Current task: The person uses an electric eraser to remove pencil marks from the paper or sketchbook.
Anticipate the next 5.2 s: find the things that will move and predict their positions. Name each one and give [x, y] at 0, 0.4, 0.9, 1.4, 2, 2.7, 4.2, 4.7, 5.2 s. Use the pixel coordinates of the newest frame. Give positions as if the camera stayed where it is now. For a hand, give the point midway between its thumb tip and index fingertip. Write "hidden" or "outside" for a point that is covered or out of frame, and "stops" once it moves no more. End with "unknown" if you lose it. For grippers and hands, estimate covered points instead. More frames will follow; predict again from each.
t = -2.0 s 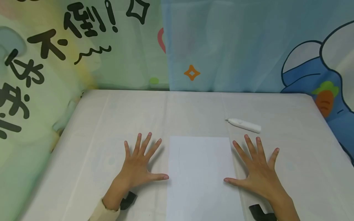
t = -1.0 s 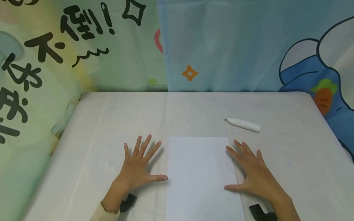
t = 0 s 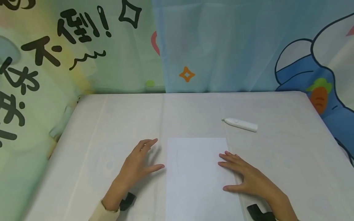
left hand: [173, 150] [184, 149] [197, 148] [210, 143] [219, 134] [229, 130] [245, 122] [250, 124] [250, 125]
right hand: [229, 172] [229, 171] [230, 172] [231, 172] [231, 172] [233, 173] [235, 175] stops

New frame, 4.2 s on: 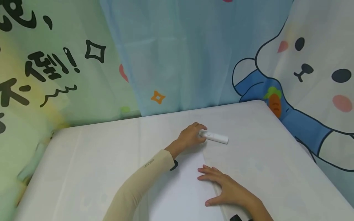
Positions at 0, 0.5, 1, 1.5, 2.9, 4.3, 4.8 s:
white electric eraser: [213, 137] [214, 137] [213, 138] [213, 137] [204, 135] [185, 138] [171, 139]
left hand: [216, 132] [220, 133] [221, 134] [221, 135] [211, 133] [195, 135] [182, 137]

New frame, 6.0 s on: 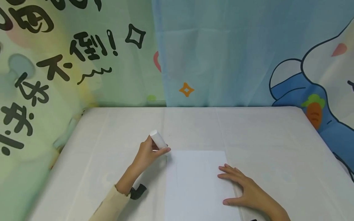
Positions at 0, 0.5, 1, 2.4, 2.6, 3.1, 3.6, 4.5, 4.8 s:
white electric eraser: [161, 144] [164, 148] [166, 148] stops
left hand: [178, 143] [179, 148] [181, 147] stops

